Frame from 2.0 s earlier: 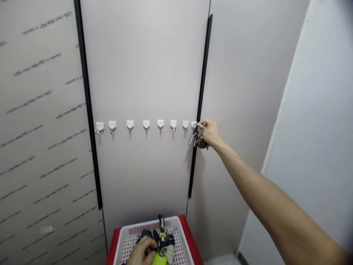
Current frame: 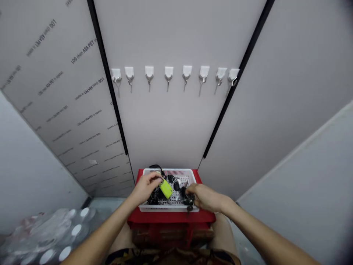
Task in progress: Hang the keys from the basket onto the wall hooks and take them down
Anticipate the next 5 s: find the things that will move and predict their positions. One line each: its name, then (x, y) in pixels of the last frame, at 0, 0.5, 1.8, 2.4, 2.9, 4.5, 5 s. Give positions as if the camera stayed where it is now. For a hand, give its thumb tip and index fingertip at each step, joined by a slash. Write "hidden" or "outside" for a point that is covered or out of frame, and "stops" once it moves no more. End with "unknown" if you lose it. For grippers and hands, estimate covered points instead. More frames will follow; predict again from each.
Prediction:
black-headed key on a long metal clip chain: hidden hidden (177, 184) (184, 168) (195, 153) (223, 108) (223, 108)
left hand: (160, 180)/(162, 180) (170, 106)/(177, 128) (175, 194)/(174, 191) (182, 170)/(182, 176) (200, 145)/(197, 146) (189, 175)/(190, 169) (191, 192)/(188, 192)
right hand: (196, 200)/(187, 197) (210, 106)/(202, 129) (185, 189)/(185, 188) (193, 164)/(192, 163) (199, 148)/(195, 142) (200, 163)/(196, 161) (191, 195)/(189, 194)

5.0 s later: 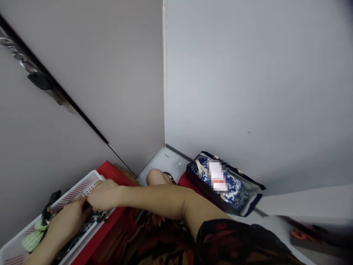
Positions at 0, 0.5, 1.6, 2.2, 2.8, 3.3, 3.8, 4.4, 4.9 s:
black and silver keys on linked rings: hidden hidden (41, 181) outside outside stops
key bunch with a round gold charm: (90, 212) (90, 212) (90, 212) (90, 212) (90, 212) (94, 215) (78, 195) (15, 130) (8, 80)
right hand: (92, 209)/(94, 207) (83, 202)/(77, 192) outside unknown

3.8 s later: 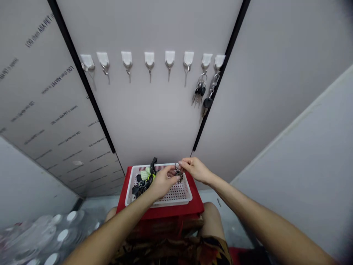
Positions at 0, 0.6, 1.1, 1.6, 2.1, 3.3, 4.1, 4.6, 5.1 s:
key bunch with a round gold charm: (178, 172) (181, 116) (189, 92) (185, 96) stops
black strap keychain with neon yellow charm: (148, 174) (148, 174) (148, 174) (148, 174) (154, 179) (167, 133) (166, 124) stops
left hand: (179, 178)/(180, 171) (175, 116)/(175, 109) (182, 89)/(187, 78) (142, 166)/(145, 159) (146, 181)/(151, 177) (169, 112)/(167, 113) (165, 107)/(168, 105) (147, 176)/(151, 170) (148, 192)/(152, 188)
right hand: (178, 163)/(180, 171) (186, 94)/(185, 100) (193, 65)/(191, 66) (165, 160)/(164, 160) (152, 170)/(152, 173) (169, 82)/(170, 90) (163, 80)/(170, 84) (159, 174)/(154, 175) (160, 177)/(158, 175)

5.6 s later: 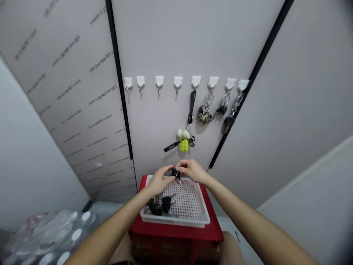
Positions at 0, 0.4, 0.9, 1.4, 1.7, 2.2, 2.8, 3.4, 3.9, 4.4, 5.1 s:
bunch of black-headed and silver keys: (175, 174) (179, 119) (177, 99) (175, 104) stops
small ring of black-headed keys: hidden (155, 192) (155, 192) (155, 192) (155, 192) (159, 192) (160, 157) (159, 98) (159, 106) stops
small ring of black-headed keys: (167, 204) (167, 204) (167, 204) (167, 204) (167, 204) (167, 204) (167, 204) (167, 204) (167, 204) (165, 208) (154, 172)
left hand: (172, 178)/(173, 168) (176, 117)/(177, 112) (175, 96)/(174, 96) (156, 176)/(158, 173) (151, 188)/(156, 183) (156, 188)/(156, 191) (160, 147)/(161, 150) (155, 92)/(156, 90) (154, 167)/(157, 165) (157, 204)/(159, 206) (153, 164)/(155, 168)
right hand: (177, 170)/(176, 172) (180, 109)/(178, 112) (182, 90)/(177, 90) (169, 177)/(165, 177) (158, 189)/(158, 186) (162, 192)/(158, 189) (162, 149)/(162, 153) (162, 91)/(159, 90) (169, 175)/(163, 172) (168, 207)/(164, 203) (158, 167)/(157, 169)

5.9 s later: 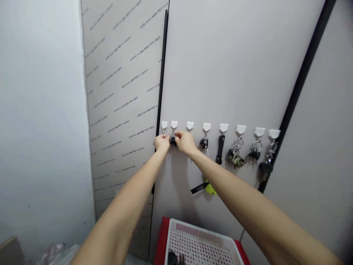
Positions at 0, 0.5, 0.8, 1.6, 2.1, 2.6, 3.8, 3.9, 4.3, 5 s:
black keys on a silver clasp: (176, 260) (176, 260) outside (192, 235) (182, 229) (178, 206) (161, 150) (161, 151) (164, 152) (164, 152)
left hand: (169, 137)/(170, 138) (172, 237)/(176, 236) (173, 251)/(178, 250) (188, 245)/(186, 237) (182, 219)/(182, 222) (172, 206)/(173, 211) (160, 148)/(161, 145) (159, 152)/(160, 148) (181, 194)/(179, 177) (201, 166)/(191, 147)
right hand: (177, 138)/(174, 135) outside/(178, 262) outside (193, 227)/(192, 221) (188, 224)/(184, 219) (187, 200)/(187, 204) (164, 141)/(164, 134) (164, 146)/(164, 138) (195, 213)/(185, 194) (210, 168)/(208, 152)

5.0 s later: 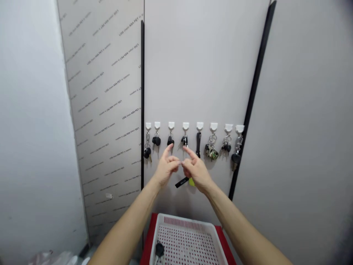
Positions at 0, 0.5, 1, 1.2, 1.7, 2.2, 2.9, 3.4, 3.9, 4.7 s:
black strap keychain with neon yellow charm: (192, 177) (192, 177) (192, 177) (192, 177) (192, 177) (192, 177) (192, 177) (195, 171) (204, 188) hidden
bunch of black-headed and silver keys: (185, 141) (185, 141) (185, 141) (185, 141) (185, 141) (183, 123) (185, 139) (189, 127) (185, 128) (181, 128)
small ring of black-headed keys: (170, 141) (170, 141) (170, 141) (170, 141) (170, 141) (170, 124) (179, 134) (185, 116) (185, 120) (180, 114)
small ring of black-headed keys: (156, 141) (154, 138) (155, 137) (167, 178) (172, 228) stops
black keys on a silver clasp: (147, 150) (146, 143) (148, 138) (162, 182) (167, 232) stops
left hand: (176, 160)/(169, 144) (147, 146)/(146, 143) (149, 133)/(151, 133) (162, 177)/(165, 175) (170, 149)/(166, 143) (169, 127)/(169, 130) (180, 136)/(182, 136) (186, 121)/(185, 121) (185, 124)/(187, 124) (176, 115)/(180, 114)
right hand: (183, 160)/(183, 147) (155, 140)/(157, 138) (153, 138)/(150, 139) (169, 181)/(166, 185) (185, 146)/(188, 137) (192, 116)/(189, 117) (190, 140)/(185, 135) (200, 142)/(199, 143) (198, 154)/(197, 159) unknown

